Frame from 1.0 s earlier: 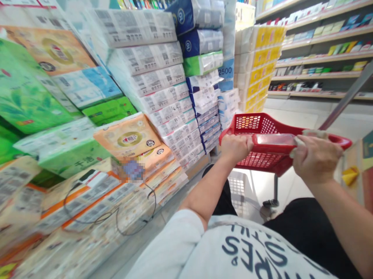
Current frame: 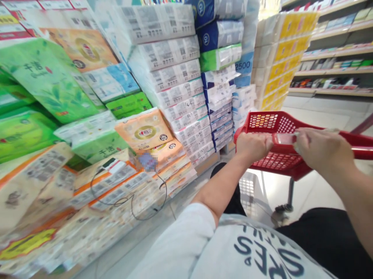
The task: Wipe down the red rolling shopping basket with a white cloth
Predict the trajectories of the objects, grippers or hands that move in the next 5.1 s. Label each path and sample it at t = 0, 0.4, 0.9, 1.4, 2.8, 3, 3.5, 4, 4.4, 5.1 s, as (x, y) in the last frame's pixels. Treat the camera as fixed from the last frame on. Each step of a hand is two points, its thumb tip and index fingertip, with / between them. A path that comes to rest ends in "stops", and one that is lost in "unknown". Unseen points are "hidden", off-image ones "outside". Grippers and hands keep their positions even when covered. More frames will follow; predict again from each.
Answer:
red rolling shopping basket: (281, 147) (281, 146) (287, 146) (285, 147) (288, 148) stops
white cloth: (300, 137) (282, 136) (310, 134) (311, 139) (286, 137) (296, 138) (287, 146) hidden hidden (269, 136)
left hand: (271, 138)/(264, 143) (272, 139)/(264, 144) (270, 140)/(263, 144) (271, 140)/(265, 144) (290, 144)/(290, 127) (288, 148)/(294, 136) (295, 149)/(277, 139) (275, 146)/(278, 137) (276, 142)/(266, 142) (272, 145)/(266, 139)
right hand: (301, 141)/(298, 137) (286, 137)/(288, 142) (277, 137)/(274, 135) (277, 145)/(273, 138) (297, 117)/(288, 106) (316, 122)/(313, 110) (332, 139)/(326, 134) (325, 138)/(320, 133) stops

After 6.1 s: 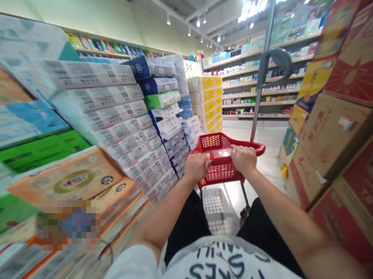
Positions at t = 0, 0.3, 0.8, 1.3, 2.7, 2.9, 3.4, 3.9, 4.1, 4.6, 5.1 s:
white cloth: hidden hidden (208, 154) hidden (202, 157) (204, 156) (212, 152) (221, 148) (222, 145) (221, 148) (222, 153)
left hand: (211, 160)/(205, 159) (215, 159)/(207, 161) (217, 158)/(209, 153) (216, 155)/(210, 157) (205, 160)/(203, 158) (211, 158)/(205, 163) (210, 160)/(206, 157) (210, 147)/(217, 138) (213, 155)/(211, 148) (210, 161)/(208, 149) (214, 162)/(207, 149)
right hand: (234, 149)/(232, 146) (234, 149)/(232, 147) (233, 150)/(232, 147) (234, 150)/(232, 148) (235, 151)/(233, 148) (236, 150)/(234, 148) (232, 150)/(231, 146) (224, 147)/(222, 137) (223, 153)/(217, 146) (221, 156)/(215, 149) (223, 164)/(216, 154)

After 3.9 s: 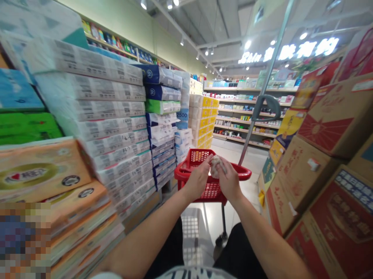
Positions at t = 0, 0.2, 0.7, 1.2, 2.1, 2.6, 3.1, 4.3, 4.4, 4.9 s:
red rolling shopping basket: (209, 176) (209, 172) (207, 172) (207, 173) (206, 174) (206, 174) (201, 175) (203, 178) (201, 177) (201, 180)
white cloth: (215, 165) (215, 162) (214, 165) (214, 170) (214, 171) (213, 175) (209, 177) (220, 177) (214, 180) (206, 183)
left hand: (206, 163)/(212, 155) (205, 171)/(204, 164) (200, 176)/(201, 164) (204, 178)/(200, 163) (203, 178)/(200, 164) (199, 177)/(199, 167) (196, 174)/(195, 164) (203, 180)/(201, 171) (197, 179)/(196, 171) (196, 179)/(196, 168)
right hand: (218, 165)/(218, 155) (215, 170)/(211, 162) (213, 174)/(208, 165) (213, 181)/(208, 171) (214, 181)/(210, 169) (219, 176)/(214, 167) (216, 175)/(211, 167) (223, 178)/(220, 170) (218, 181)/(215, 172) (206, 185)/(202, 175)

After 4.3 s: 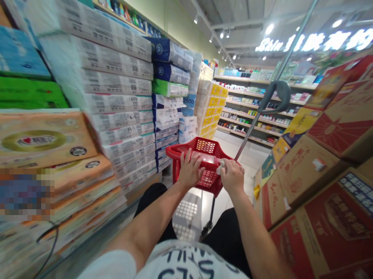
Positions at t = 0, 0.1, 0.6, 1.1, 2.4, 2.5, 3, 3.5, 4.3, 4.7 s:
white cloth: (221, 167) (215, 168) (207, 170) (212, 170) (209, 169) (212, 171) (209, 169) (212, 168) (208, 170) (204, 169)
right hand: (224, 167)/(222, 160) (218, 169)/(216, 161) (207, 172)/(203, 162) (210, 173)/(208, 161) (211, 174)/(208, 164) (214, 176)/(210, 165) (213, 175)/(206, 164) (214, 173)/(209, 163) (211, 175)/(207, 165) (207, 172)/(203, 163)

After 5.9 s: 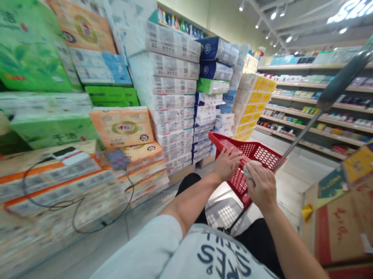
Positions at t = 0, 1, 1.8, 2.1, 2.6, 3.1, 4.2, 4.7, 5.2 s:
white cloth: (248, 170) (256, 171) (248, 170) (247, 168) (256, 172) (260, 175) (261, 172) (260, 173) (247, 173)
left hand: (240, 162)/(244, 157) (234, 155)/(239, 155) (231, 153)/(237, 153) (235, 156)/(240, 154) (237, 158)/(242, 155) (237, 160)/(241, 155) (250, 169)/(252, 165) (243, 162)/(246, 162) (240, 162)/(245, 162)
right hand: (251, 178)/(247, 166) (257, 181)/(260, 167) (250, 179)/(248, 167) (252, 174)/(248, 163) (258, 174)/(253, 162) (265, 177)/(261, 164) (265, 181)/(263, 168) (263, 177)/(260, 164) (257, 175)/(253, 163)

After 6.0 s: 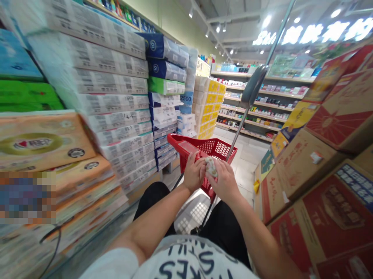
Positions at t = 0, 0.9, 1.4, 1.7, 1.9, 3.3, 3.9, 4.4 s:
red rolling shopping basket: (203, 160) (209, 157) (209, 157) (211, 158) (210, 158) (209, 159) (205, 162) (205, 162)
white cloth: (210, 167) (209, 157) (216, 169) (211, 157) (214, 159) (204, 153) (205, 158) (195, 153)
left hand: (205, 166)/(211, 160) (198, 153)/(202, 146) (199, 159)/(204, 152) (202, 159)/(207, 153) (202, 159)/(206, 152) (201, 160)/(200, 146) (199, 154)/(203, 149) (193, 153)/(196, 150)
right hand: (210, 171)/(210, 158) (209, 162)/(211, 156) (213, 165)/(213, 160) (212, 162)/(211, 155) (214, 164)/(212, 157) (205, 156)/(205, 144) (209, 164)/(213, 168) (210, 164)/(214, 168)

